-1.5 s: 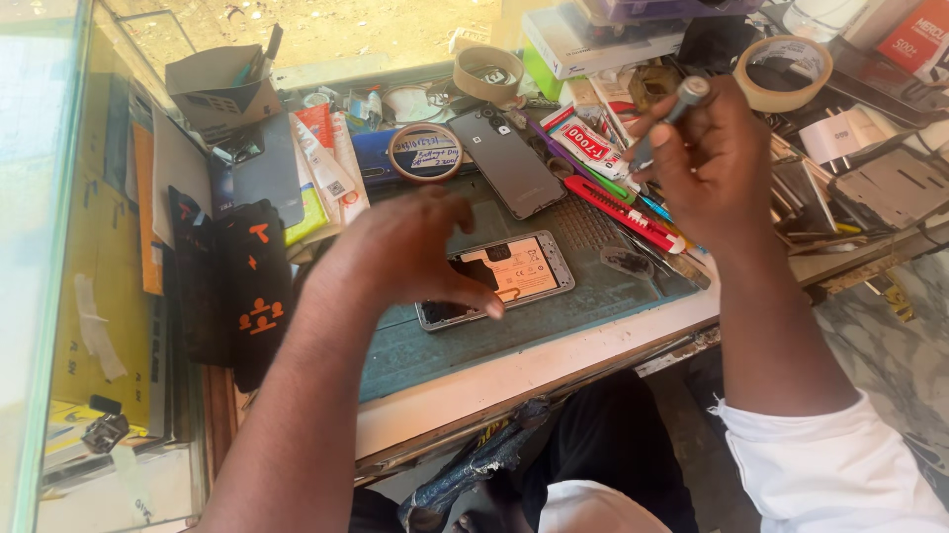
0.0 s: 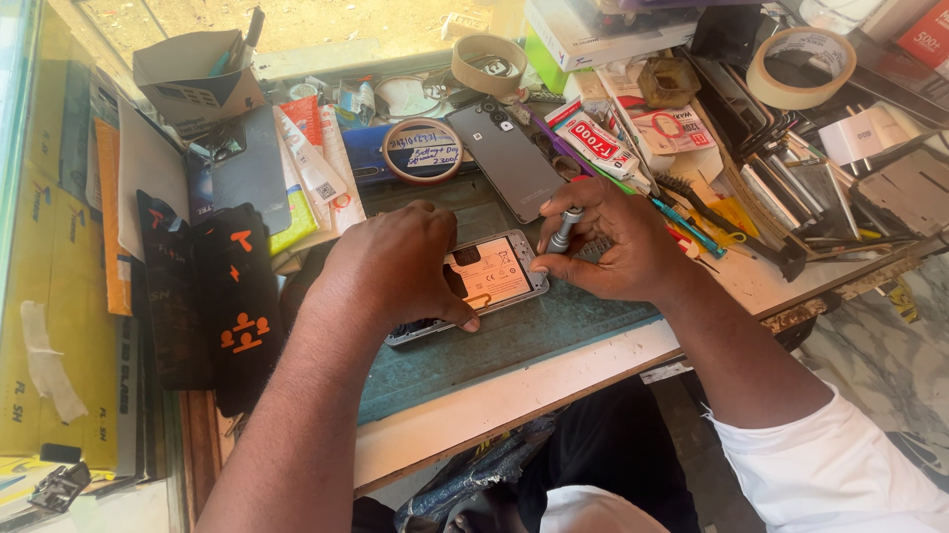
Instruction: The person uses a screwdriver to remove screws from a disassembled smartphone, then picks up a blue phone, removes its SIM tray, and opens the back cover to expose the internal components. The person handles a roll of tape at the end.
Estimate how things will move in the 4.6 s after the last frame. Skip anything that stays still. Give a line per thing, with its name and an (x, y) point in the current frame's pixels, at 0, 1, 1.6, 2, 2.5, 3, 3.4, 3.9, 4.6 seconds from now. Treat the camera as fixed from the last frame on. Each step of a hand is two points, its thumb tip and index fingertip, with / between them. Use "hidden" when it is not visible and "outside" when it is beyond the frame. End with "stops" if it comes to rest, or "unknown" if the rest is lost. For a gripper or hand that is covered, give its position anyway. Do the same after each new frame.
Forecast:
left hand: (467, 336)/(439, 256) (471, 337)/(443, 250) (475, 338)/(447, 245) (473, 335)/(444, 251) (416, 240)/(405, 220) (414, 234)/(434, 226) (411, 240)/(417, 240) (440, 247)/(413, 245) (486, 247)/(491, 219)
right hand: (541, 267)/(549, 207) (545, 280)/(564, 230) (560, 268)/(542, 229) (553, 272)/(542, 213) (585, 253)/(539, 213) (559, 270)/(537, 205) (554, 265)/(536, 202) (556, 257)/(536, 203) (571, 267)/(535, 214)

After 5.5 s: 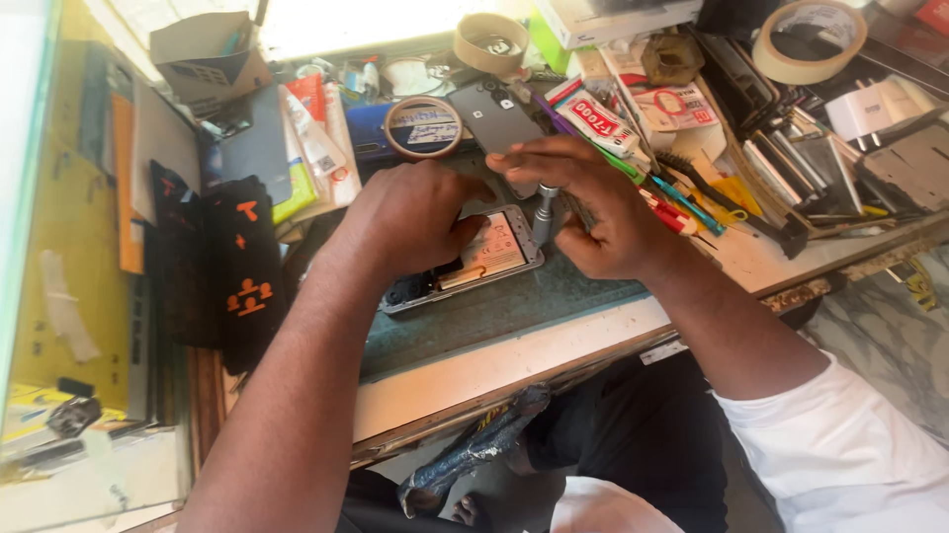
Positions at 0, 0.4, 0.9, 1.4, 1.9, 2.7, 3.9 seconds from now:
grey precision screwdriver: (543, 216) (536, 216) (523, 221) (535, 218) (544, 211) (479, 115) (497, 137)
left hand: (475, 222)/(485, 202) (475, 221)/(487, 199) (474, 231)/(461, 219) (471, 228)/(484, 208) (469, 227)/(480, 204) (463, 213)/(453, 173) (455, 183)/(452, 181)
right hand: (568, 224)/(505, 173) (531, 225)/(507, 171) (540, 237)/(487, 193) (562, 223)/(501, 174) (549, 224)/(517, 166) (466, 134)/(463, 56) (482, 164)/(475, 88)

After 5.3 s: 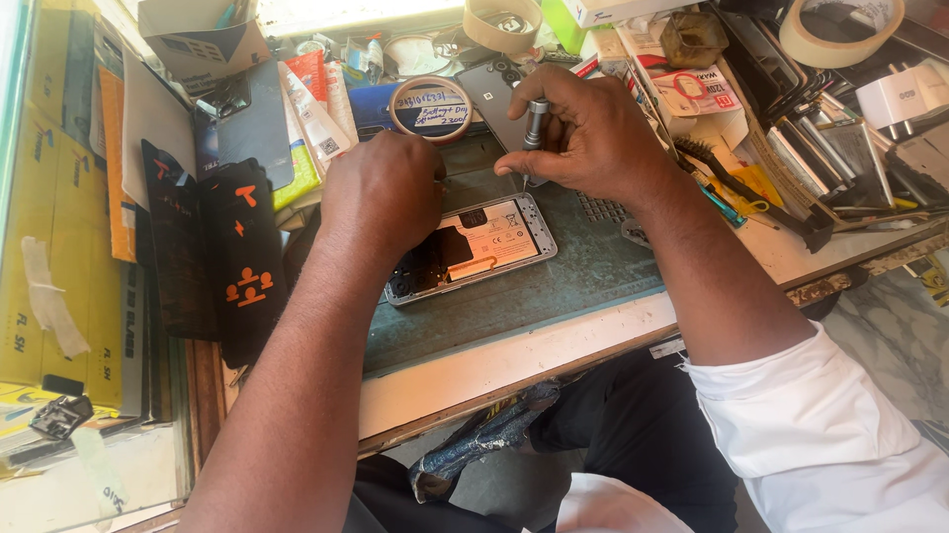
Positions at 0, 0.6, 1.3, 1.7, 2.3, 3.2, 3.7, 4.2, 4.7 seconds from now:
left hand: (425, 184)/(426, 184) (454, 202)/(441, 190) (448, 201)/(440, 194) (451, 196)/(433, 191) (453, 193)/(436, 192) (458, 196)/(441, 194) (459, 198)/(440, 198) (468, 199)/(461, 186) (515, 288)/(479, 203)
right hand: (501, 171)/(523, 113) (519, 150)/(505, 105) (559, 136)/(494, 105) (519, 154)/(490, 96) (564, 141)/(488, 106) (532, 153)/(491, 103) (518, 168)/(491, 97) (533, 141)/(507, 61) (531, 156)/(495, 88)

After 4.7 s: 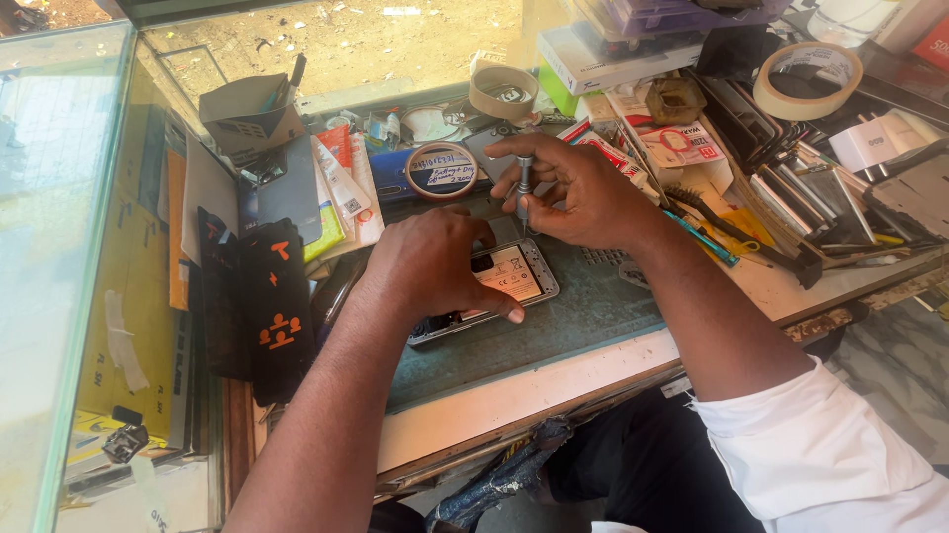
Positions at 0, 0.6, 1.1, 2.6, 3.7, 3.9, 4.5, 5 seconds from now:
left hand: (514, 325)/(481, 248) (502, 267)/(482, 235) (472, 229)/(468, 227) (452, 225)/(454, 221) (452, 217)/(457, 213) (457, 218)/(460, 211) stops
right hand: (525, 205)/(490, 150) (511, 200)/(495, 135) (515, 205)/(495, 152) (519, 221)/(477, 170) (539, 213)/(484, 177) (552, 209)/(483, 184) (533, 221)/(489, 173) (531, 211)/(488, 182)

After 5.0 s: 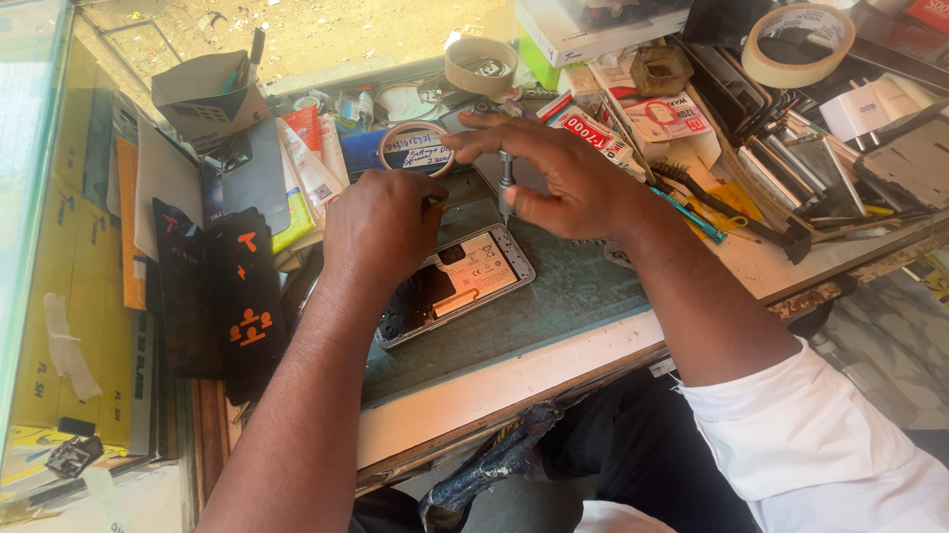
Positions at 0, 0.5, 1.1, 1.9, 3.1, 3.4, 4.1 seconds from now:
grey precision screwdriver: (507, 184) (506, 183) (493, 179) (497, 169) (493, 158) (494, 154) (494, 148)
left hand: (438, 205)/(440, 200) (440, 205)/(443, 200) (444, 209)/(445, 203) (465, 239)/(463, 210) (473, 232)/(469, 224) (473, 239)/(465, 219) (460, 213)/(454, 207)
right hand: (506, 193)/(459, 163) (510, 193)/(460, 159) (489, 205)/(452, 131) (496, 190)/(462, 124) (490, 180)/(478, 111) (489, 176)/(479, 110) (486, 169)/(478, 103)

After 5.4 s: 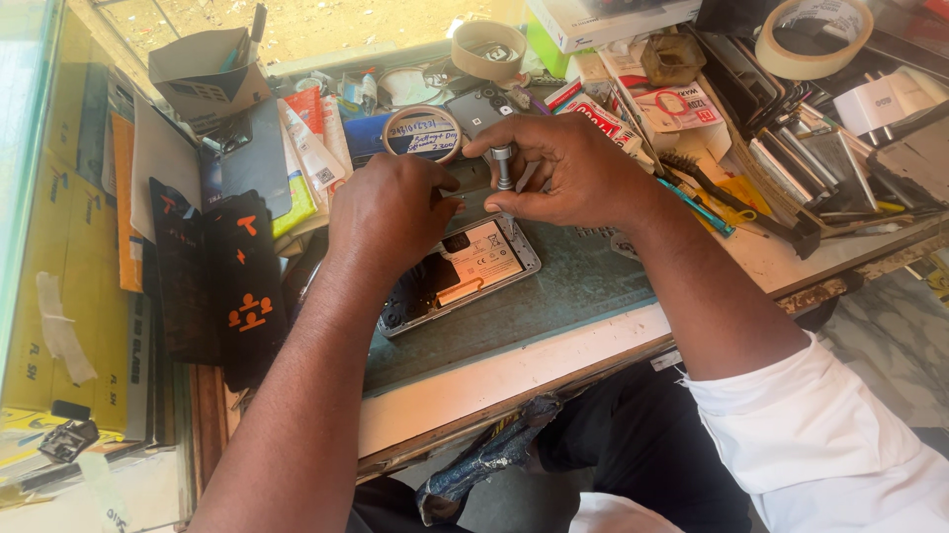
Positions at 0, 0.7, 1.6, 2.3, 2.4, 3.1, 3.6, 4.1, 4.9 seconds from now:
left hand: (456, 208)/(450, 190) (450, 212)/(446, 196) (440, 182)/(440, 172) (440, 184)/(440, 172) (441, 184)/(439, 172) (445, 184)/(443, 174) (450, 195)/(440, 182) (451, 198)/(449, 183) (463, 216)/(461, 193)
right hand: (491, 207)/(469, 150) (512, 223)/(471, 177) (528, 200)/(454, 165) (541, 195)/(459, 154) (513, 198)/(458, 150) (545, 192)/(458, 157) (547, 190)/(461, 166) (495, 217)/(461, 150) (509, 198)/(461, 141)

